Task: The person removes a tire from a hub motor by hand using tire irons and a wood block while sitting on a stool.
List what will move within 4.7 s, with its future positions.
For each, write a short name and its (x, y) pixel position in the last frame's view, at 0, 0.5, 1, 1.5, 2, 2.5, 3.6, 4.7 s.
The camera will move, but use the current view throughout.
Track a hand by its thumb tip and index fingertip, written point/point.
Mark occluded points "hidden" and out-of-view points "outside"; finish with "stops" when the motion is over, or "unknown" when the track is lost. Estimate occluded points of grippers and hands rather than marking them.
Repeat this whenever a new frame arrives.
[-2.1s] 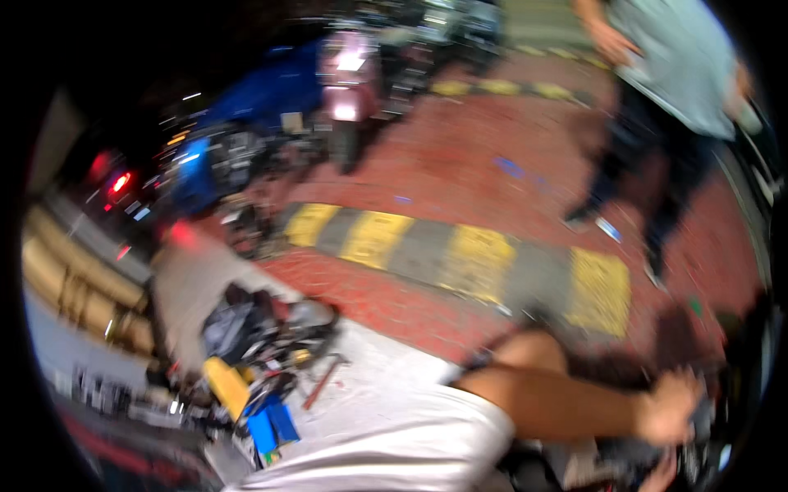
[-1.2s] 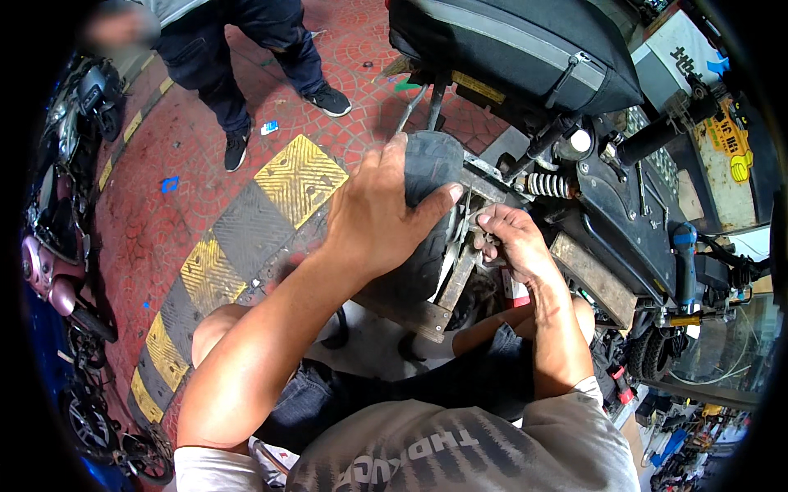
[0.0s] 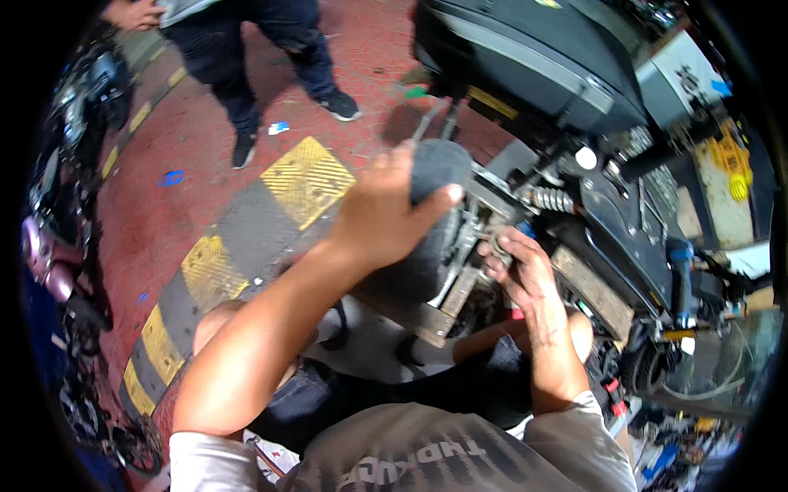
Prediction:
hub motor wheel with black tire: (428, 221) (434, 227) (440, 231) (444, 235) (449, 228) (445, 232) (449, 230) hidden
metal axle nut and washers: (500, 247) hidden hidden hidden (647, 295) (636, 319) (612, 316) (626, 323)
left hand: (456, 195)/(421, 157) (508, 198)/(468, 148) (501, 193)/(466, 135) (477, 204)/(437, 153) (459, 193)/(429, 143) (441, 189)/(416, 149) (456, 193)/(425, 149) unknown
right hand: (505, 235)/(494, 227) (492, 220)/(489, 223) unknown

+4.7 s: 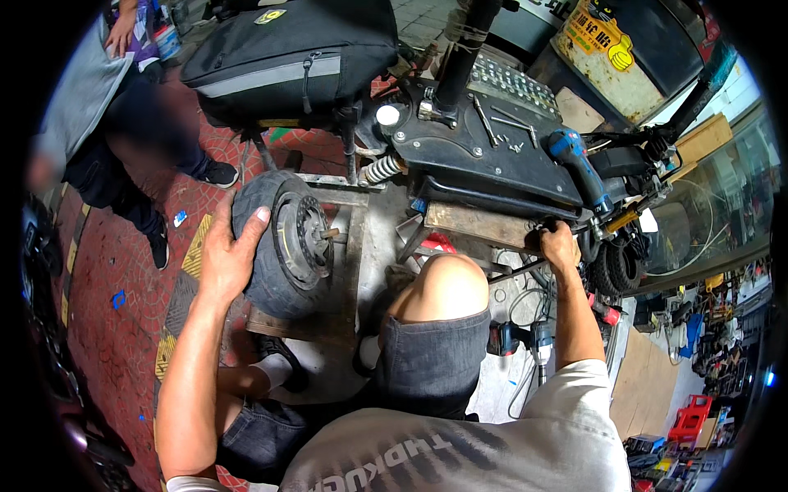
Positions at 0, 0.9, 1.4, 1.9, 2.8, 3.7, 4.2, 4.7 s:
hub motor wheel with black tire: hidden (281, 244) (282, 244) (284, 245) (287, 245) (251, 265) (252, 265) (273, 259)
right hand: (540, 229)/(547, 227) (554, 227)/(548, 230) (553, 231)/(558, 227) (560, 230)/(564, 225) (331, 193)/(320, 205) (298, 216)/(273, 220) (291, 207)/(283, 218) (323, 209)/(310, 216)

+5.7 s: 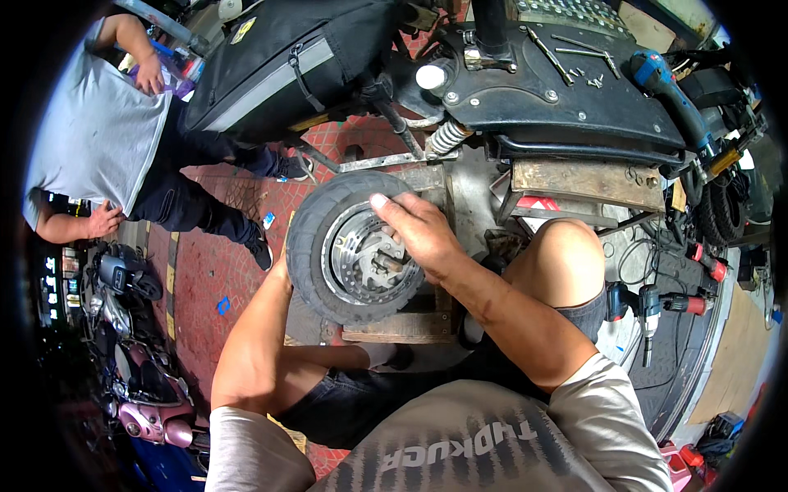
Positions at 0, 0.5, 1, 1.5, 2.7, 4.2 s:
hub motor wheel with black tire: (358, 250) (360, 249) (361, 252) (327, 278) (347, 273) (328, 252)
left hand: (326, 205)/(337, 202) (325, 204)/(340, 200) (341, 206)/(362, 201) (260, 257)/(261, 247) (301, 244)/(326, 250) (269, 238)/(295, 237)
right hand: (375, 201)/(376, 215) (384, 188)/(379, 199) (397, 191)/(385, 199) (372, 212)/(346, 217) (375, 201)/(355, 218) (348, 189)/(360, 188)

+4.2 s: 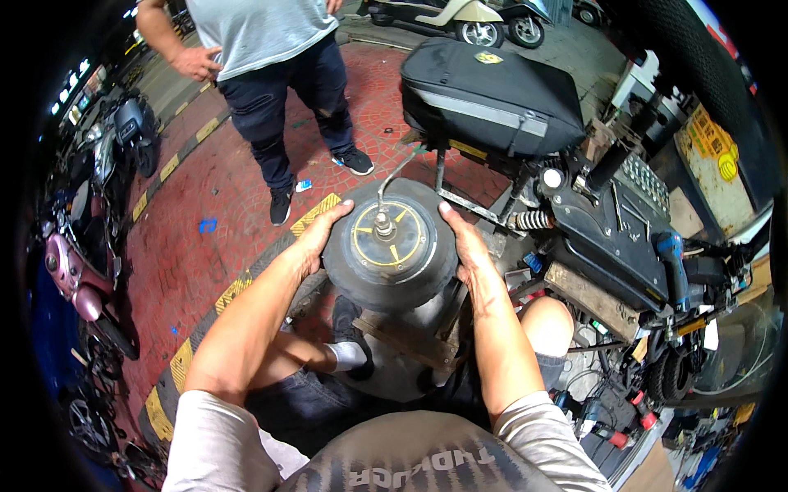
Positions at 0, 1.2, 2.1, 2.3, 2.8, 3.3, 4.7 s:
hub motor wheel with black tire: (389, 244) (388, 269) (388, 231) (416, 232) (465, 221) (446, 217) (432, 242)
small wooden stool frame: (412, 314) (439, 328) (410, 335) (410, 335) (410, 349) (378, 375) (374, 349)
left hand: (353, 200)/(364, 214) (340, 307)/(359, 316) (320, 214)/(341, 208) (351, 210)/(373, 208) (412, 268)/(401, 280) (387, 281)/(374, 307) (375, 222)/(391, 225)
right hand: (445, 209)/(438, 213) (409, 256)/(447, 255) (444, 214)/(449, 211) (475, 202)/(466, 202) (513, 215)/(498, 213) (494, 214)/(478, 216) (489, 218)/(479, 218)

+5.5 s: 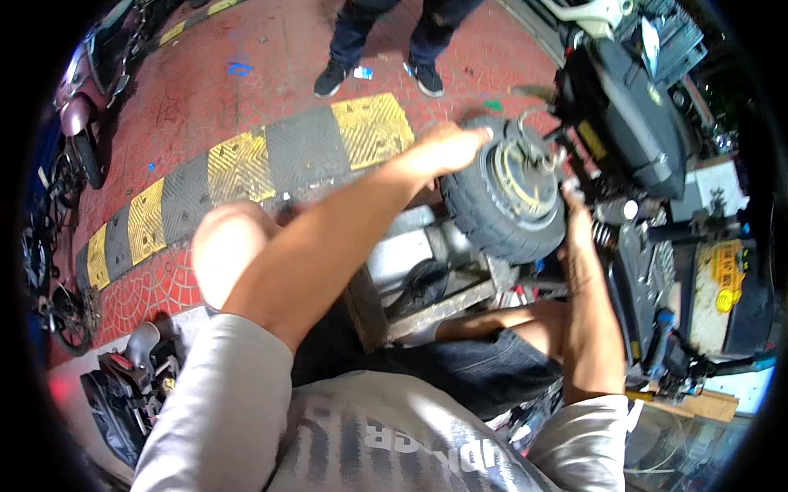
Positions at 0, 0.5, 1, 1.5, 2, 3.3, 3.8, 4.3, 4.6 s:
hub motor wheel with black tire: (507, 187) (501, 185) (517, 198) (501, 174) (507, 178) (510, 170) (501, 188) (516, 201) (494, 181)
left hand: (489, 132)/(470, 143) (500, 109)/(487, 112) (496, 125)/(471, 141) (483, 117)/(470, 135) (492, 116)/(475, 130) (485, 74)/(492, 100) (483, 120)/(487, 138) (525, 92)/(508, 94) (478, 119)/(467, 122)
right hand: (567, 182)/(549, 188) (576, 179)/(552, 182) (576, 202)/(550, 199) (556, 173)/(535, 178) (563, 177)/(539, 179) (599, 155)/(566, 156) (562, 186)/(542, 187) (600, 168)/(574, 163) (549, 180)/(549, 187)

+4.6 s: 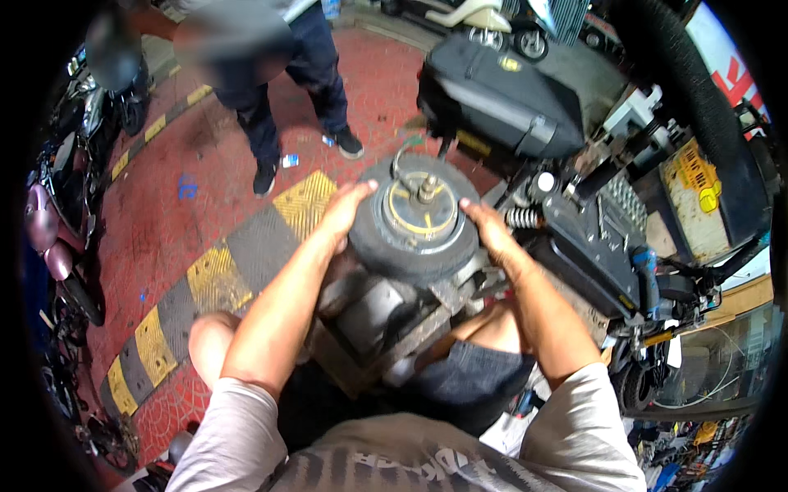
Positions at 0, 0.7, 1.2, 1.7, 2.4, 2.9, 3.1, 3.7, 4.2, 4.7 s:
hub motor wheel with black tire: (415, 219) (426, 223) (439, 215) (424, 215) (424, 219) (418, 232) (423, 224) (418, 222) stops
left hand: (373, 175)/(372, 178) (386, 192)/(390, 201) (391, 146)/(403, 163) (387, 179)/(388, 183) (374, 187)/(386, 203) (372, 195)/(384, 206) (374, 193)/(384, 208) (369, 194)/(381, 210) (376, 181)/(381, 196) (366, 182)/(371, 198)
right hand: (462, 195)/(475, 197) (479, 210)/(471, 217) (515, 180)/(488, 193) (472, 206)/(458, 215) (473, 201)/(472, 210) (474, 211)/(466, 220) (474, 204)/(463, 216) (470, 203)/(462, 209) (468, 196)/(464, 208) (461, 188)/(450, 197)

